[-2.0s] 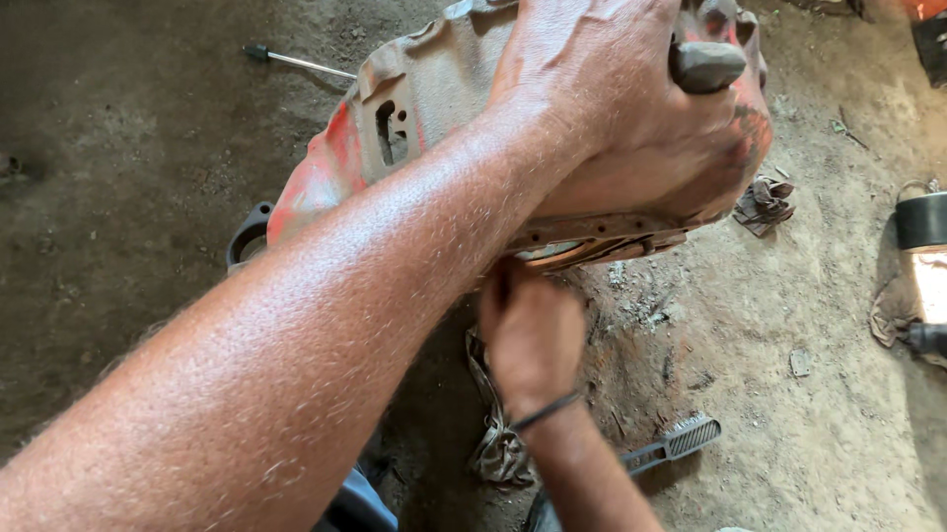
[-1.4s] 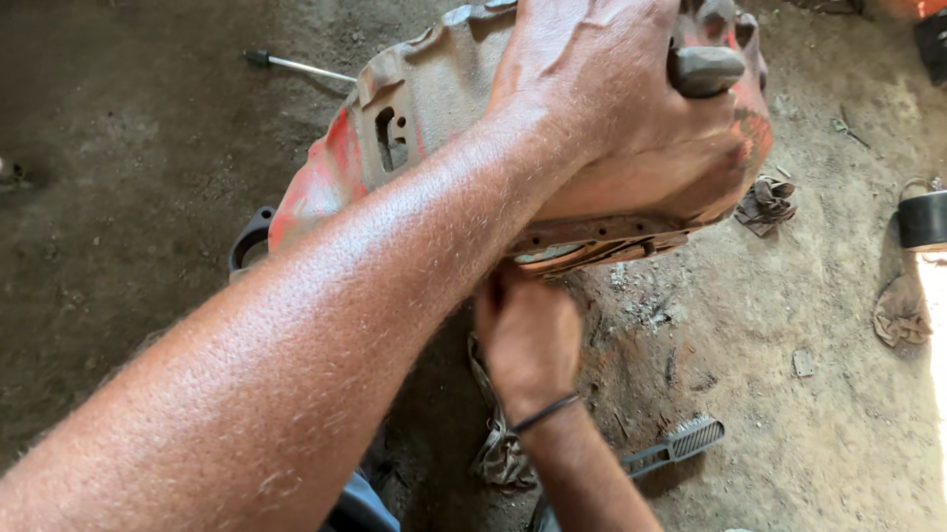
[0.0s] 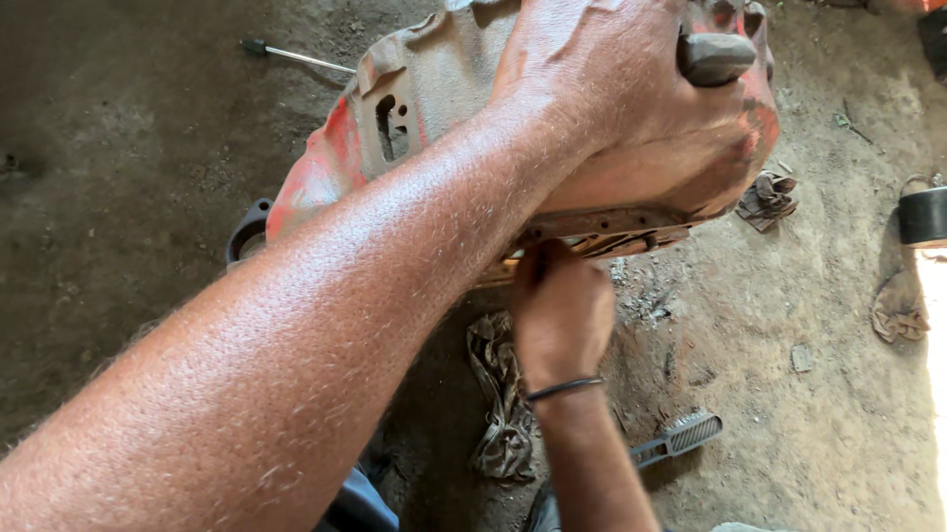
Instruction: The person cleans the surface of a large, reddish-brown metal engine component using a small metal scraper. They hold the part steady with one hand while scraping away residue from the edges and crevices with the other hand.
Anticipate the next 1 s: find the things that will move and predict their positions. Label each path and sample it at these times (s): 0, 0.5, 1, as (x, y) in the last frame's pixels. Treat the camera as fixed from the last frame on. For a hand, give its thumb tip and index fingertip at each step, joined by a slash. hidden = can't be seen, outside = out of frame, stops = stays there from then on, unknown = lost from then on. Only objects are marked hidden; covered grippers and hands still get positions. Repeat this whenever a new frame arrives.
small flat metal scraper: (530, 244) (569, 238) (503, 253)
left hand: (728, 90)/(692, 4) (730, 106)/(694, 10) (733, 92)/(710, 15)
right hand: (516, 249)/(520, 262) (572, 252)/(575, 244) (519, 252)/(518, 226)

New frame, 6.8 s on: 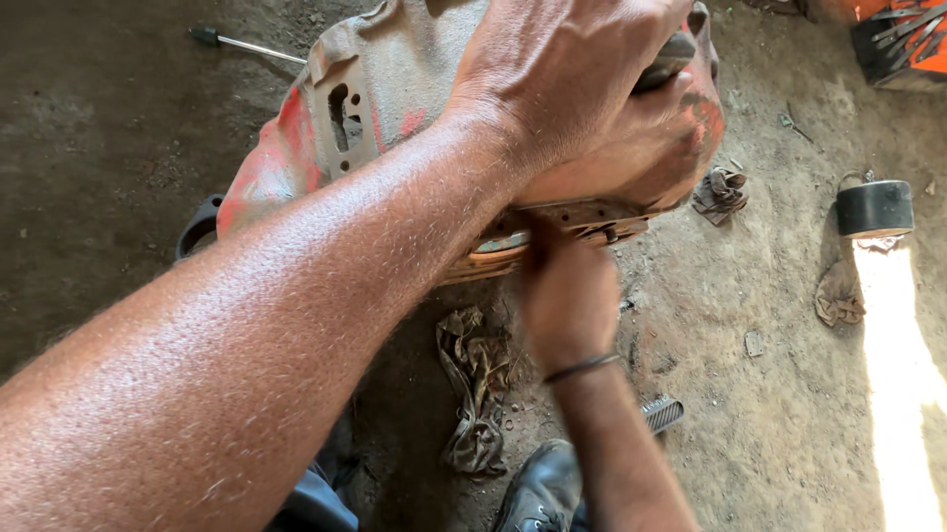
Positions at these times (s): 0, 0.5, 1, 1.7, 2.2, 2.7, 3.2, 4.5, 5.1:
small flat metal scraper: hidden (543, 227) (553, 224) (567, 221) (524, 236) (483, 251) hidden (558, 215) (543, 213)
right hand: (546, 237)/(537, 209) (523, 235)/(515, 213) (468, 265)/(469, 266) (554, 225)/(548, 205) (482, 250)/(483, 227) (484, 274)/(483, 264) (464, 255)/(470, 268) (576, 221)/(577, 238) (557, 222)/(565, 236)

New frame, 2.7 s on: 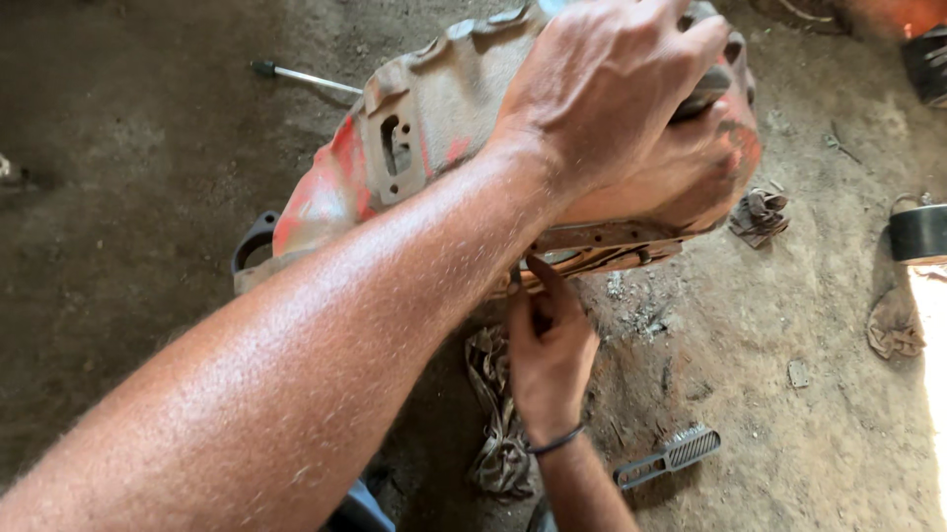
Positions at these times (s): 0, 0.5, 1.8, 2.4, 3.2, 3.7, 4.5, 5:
small flat metal scraper: (515, 275) hidden (586, 242) (572, 240) (549, 249) (534, 254) hidden hidden
right hand: (516, 298)/(514, 287) (497, 279)/(501, 291) (604, 248)/(604, 264) (586, 249)/(592, 262) (564, 252)/(567, 272) (523, 259)/(525, 278) (506, 264)/(516, 278) (563, 252)/(563, 278)

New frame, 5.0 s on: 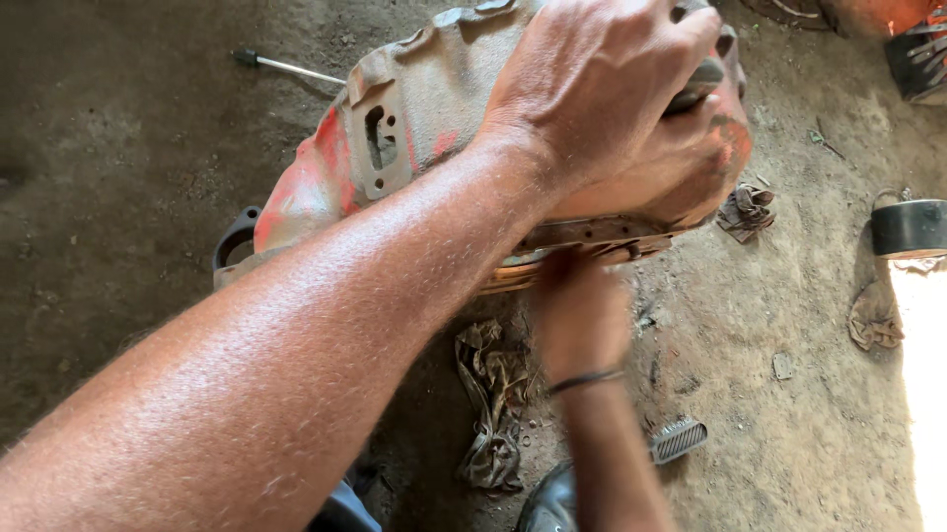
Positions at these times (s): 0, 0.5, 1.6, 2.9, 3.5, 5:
reddish-brown metal engine housing: (491, 148) (487, 142) (585, 200) (607, 223) (639, 287) (543, 89)
small flat metal scraper: hidden (649, 236) (758, 291) (807, 190) (811, 251) outside
left hand: (711, 98)/(681, 30) (705, 111)/(666, 36) (673, 175)/(661, 66) (608, 287)/(623, 170) (597, 367)/(620, 254) unknown
right hand: (554, 245)/(554, 271) (637, 235)/(639, 258) (755, 304)/(720, 316) (798, 216)/(767, 204) (806, 267)/(791, 239) outside/(766, 19)

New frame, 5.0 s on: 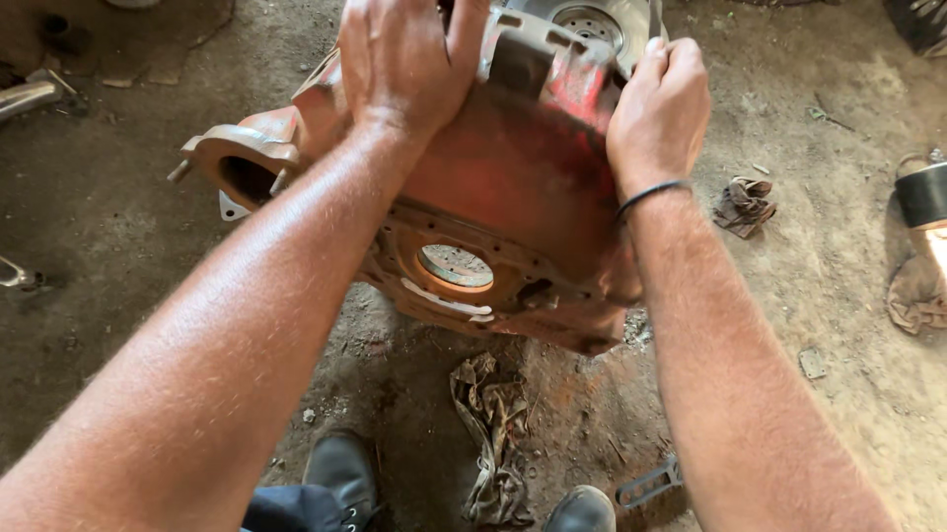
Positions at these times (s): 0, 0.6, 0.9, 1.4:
reddish-brown metal engine housing: (459, 170) (459, 222) (440, 229) (437, 231)
small flat metal scraper: (656, 21) (641, 92) (638, 95) (633, 103)
right hand: (657, 41)/(650, 67) (641, 117)/(632, 137) (638, 115)/(627, 139) (635, 126)/(625, 147)

